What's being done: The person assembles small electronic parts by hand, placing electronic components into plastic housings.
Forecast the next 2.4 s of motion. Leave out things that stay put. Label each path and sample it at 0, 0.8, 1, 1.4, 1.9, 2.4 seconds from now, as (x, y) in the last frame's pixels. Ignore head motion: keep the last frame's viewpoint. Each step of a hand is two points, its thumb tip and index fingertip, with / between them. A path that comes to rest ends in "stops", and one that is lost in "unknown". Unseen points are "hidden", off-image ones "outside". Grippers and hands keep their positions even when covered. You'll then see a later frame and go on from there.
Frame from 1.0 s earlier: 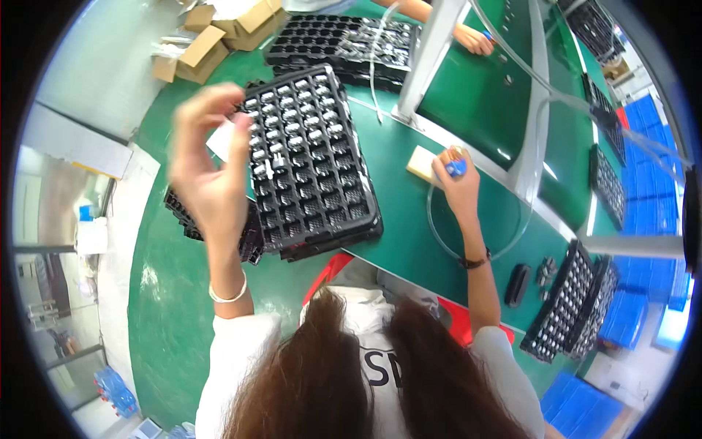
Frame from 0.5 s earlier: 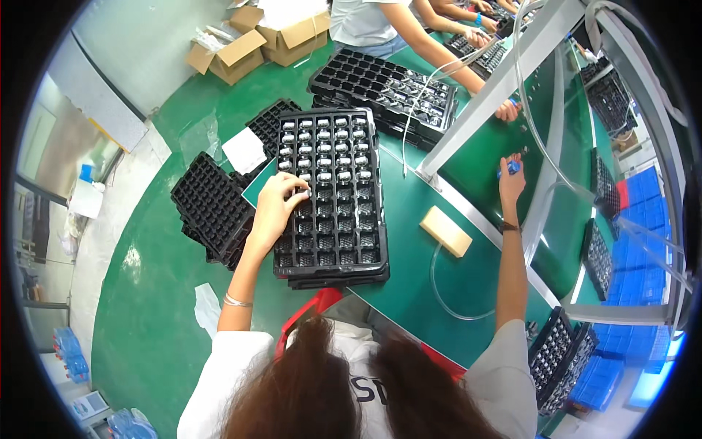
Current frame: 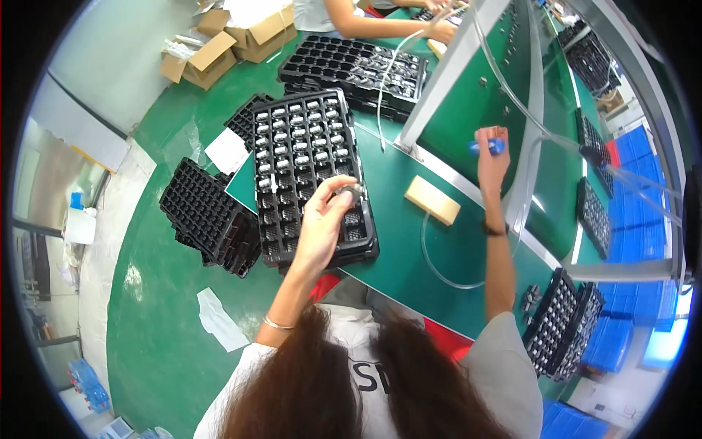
blue handheld dispensing tool with air hose: (490, 146) (445, 246) (442, 248) (438, 251) (456, 203) (444, 199)
small silver and black component: (353, 193) (414, 247) (414, 249) (412, 253) hidden hidden
left hand: (347, 193)/(349, 179) (410, 254)/(402, 216) (409, 256)/(401, 218) (408, 260)/(402, 230) (308, 203)/(305, 183) (264, 197)/(262, 184)
right hand: (484, 133)/(487, 132) (444, 238)/(433, 227) (443, 239)/(430, 229) (436, 242)/(424, 235) (445, 195)/(450, 190) (430, 221)/(457, 200)

